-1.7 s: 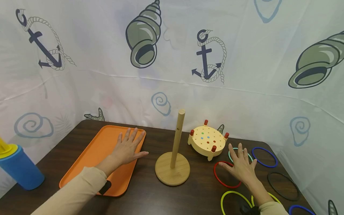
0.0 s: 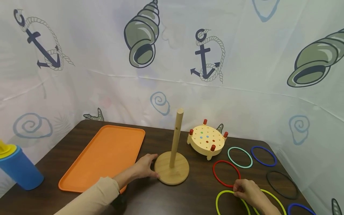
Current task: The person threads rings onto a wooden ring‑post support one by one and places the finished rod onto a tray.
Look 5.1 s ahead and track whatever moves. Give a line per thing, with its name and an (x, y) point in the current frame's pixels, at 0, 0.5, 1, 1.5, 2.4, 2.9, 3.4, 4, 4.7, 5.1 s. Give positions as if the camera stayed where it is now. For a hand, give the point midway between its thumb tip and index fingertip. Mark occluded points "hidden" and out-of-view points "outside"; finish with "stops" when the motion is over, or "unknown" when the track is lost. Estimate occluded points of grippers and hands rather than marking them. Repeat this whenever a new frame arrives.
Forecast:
yellow plastic ring: (233, 206) (228, 203) (217, 179) (205, 139) (177, 147) (173, 166) stops
right hand: (230, 194) (227, 191) (220, 166) (211, 131) (184, 140) (180, 159) (179, 159) (178, 158) (187, 160) (212, 161)

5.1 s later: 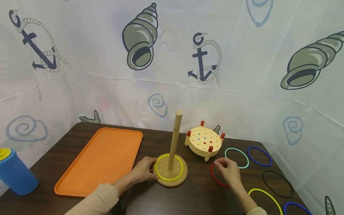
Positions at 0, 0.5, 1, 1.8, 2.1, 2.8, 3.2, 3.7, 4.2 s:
red plastic ring: (224, 174) (224, 174) (224, 174) (223, 175) (224, 177) (217, 168) (212, 154) (199, 131) (184, 126)
right hand: (210, 162) (231, 167) (230, 172) (230, 174) (230, 174) (222, 163) (218, 147) (207, 126) (192, 121)

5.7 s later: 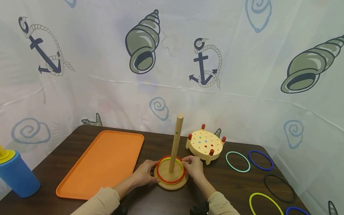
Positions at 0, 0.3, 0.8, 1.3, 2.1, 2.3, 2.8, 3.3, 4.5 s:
yellow plastic ring: (267, 208) (267, 208) (267, 208) (267, 208) (267, 208) (267, 208) (266, 207) (250, 202) (228, 189)
right hand: (177, 162) (177, 162) (177, 163) (183, 164) (238, 178) (245, 184) (248, 190) (242, 188) (231, 180)

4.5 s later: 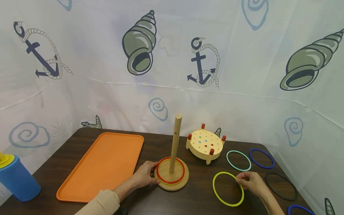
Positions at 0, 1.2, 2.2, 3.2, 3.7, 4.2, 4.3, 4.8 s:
yellow plastic ring: (228, 189) (200, 139) (177, 144) (172, 168) stops
right hand: (231, 180) (205, 130) (184, 137) (178, 160) stops

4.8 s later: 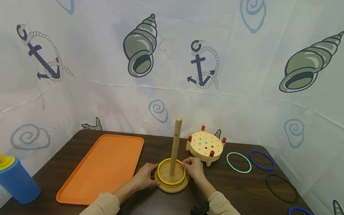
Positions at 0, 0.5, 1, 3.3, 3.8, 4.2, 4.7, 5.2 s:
blue plastic ring: (301, 213) (301, 213) (301, 213) hidden hidden hidden (270, 203) (256, 184)
right hand: (177, 164) (178, 164) (186, 166) unknown

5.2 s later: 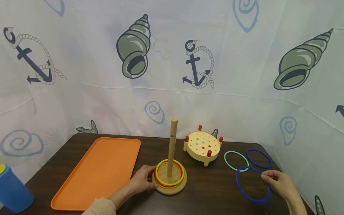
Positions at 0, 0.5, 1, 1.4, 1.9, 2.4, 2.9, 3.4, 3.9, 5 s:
blue plastic ring: (253, 185) (239, 171) (223, 159) (213, 151) (203, 143) (190, 137) (179, 133) (174, 137) (172, 156) (170, 170)
right hand: (257, 176) (242, 161) (227, 148) (217, 139) (206, 131) (194, 124) (184, 123) (180, 126) (178, 144) (175, 160)

